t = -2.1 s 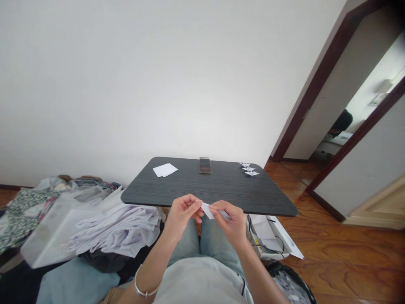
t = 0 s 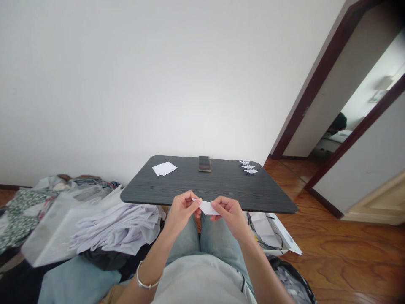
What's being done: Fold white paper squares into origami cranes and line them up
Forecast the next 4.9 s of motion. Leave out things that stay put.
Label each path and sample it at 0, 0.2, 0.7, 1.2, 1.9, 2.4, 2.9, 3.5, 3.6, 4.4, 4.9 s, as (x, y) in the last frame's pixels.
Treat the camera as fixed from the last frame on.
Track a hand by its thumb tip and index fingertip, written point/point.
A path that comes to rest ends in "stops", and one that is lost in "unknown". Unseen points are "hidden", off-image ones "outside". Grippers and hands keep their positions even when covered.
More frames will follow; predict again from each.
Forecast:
partly folded white origami paper: (208, 208) (207, 208) (206, 207) (204, 207) (204, 208) (204, 207) (204, 207) (203, 207) (204, 207) (208, 201) (210, 198)
left hand: (204, 200)/(199, 206) (207, 200)/(203, 206) (207, 201)/(202, 209) (207, 203)/(202, 208) (205, 203)/(202, 208) (196, 200)/(194, 206) (203, 203)/(201, 206) (193, 199)/(193, 204) (193, 199)/(195, 199) (204, 206)/(204, 205) (204, 205)/(204, 206)
right hand: (211, 203)/(212, 211) (210, 203)/(211, 210) (211, 201)/(209, 210) (207, 205)/(205, 210) (208, 204)/(206, 210) (209, 204)/(208, 210) (208, 204)/(207, 210) (208, 203)/(207, 209) (209, 203)/(208, 208) (207, 210)/(209, 207) (208, 206)/(211, 206)

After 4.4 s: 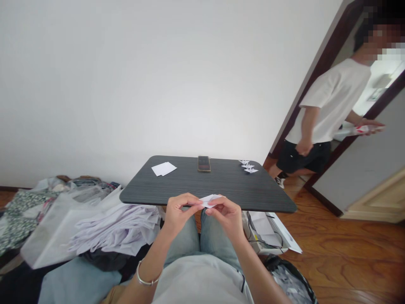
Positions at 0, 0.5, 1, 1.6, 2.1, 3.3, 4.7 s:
right hand: (206, 211)/(209, 207) (208, 206)/(211, 206) (210, 202)/(212, 204) (211, 203)/(213, 206) (212, 203)/(212, 206) (213, 200)/(214, 204) (212, 205)/(212, 209)

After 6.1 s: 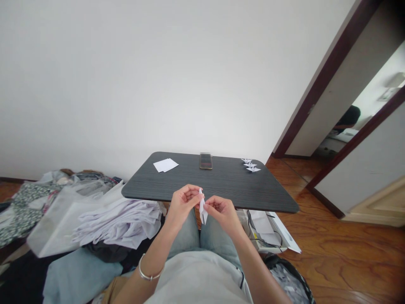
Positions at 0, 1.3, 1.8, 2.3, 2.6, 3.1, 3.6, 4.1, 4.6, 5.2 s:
partly folded white origami paper: (202, 208) (206, 199) (206, 200) (205, 200) stops
left hand: (205, 195)/(203, 191) (207, 199)/(206, 199) (205, 197)/(206, 198) (205, 197)/(205, 198) (205, 197)/(205, 198) (205, 198)/(205, 199) (204, 199)/(205, 199) stops
right hand: (203, 206)/(204, 210) (213, 198)/(213, 196) (216, 196)/(212, 196) (216, 197)/(213, 196) (216, 196)/(213, 196) (218, 196)/(216, 196) (218, 195)/(215, 200) (218, 196)/(215, 204) (220, 196)/(214, 202) (215, 200)/(214, 201)

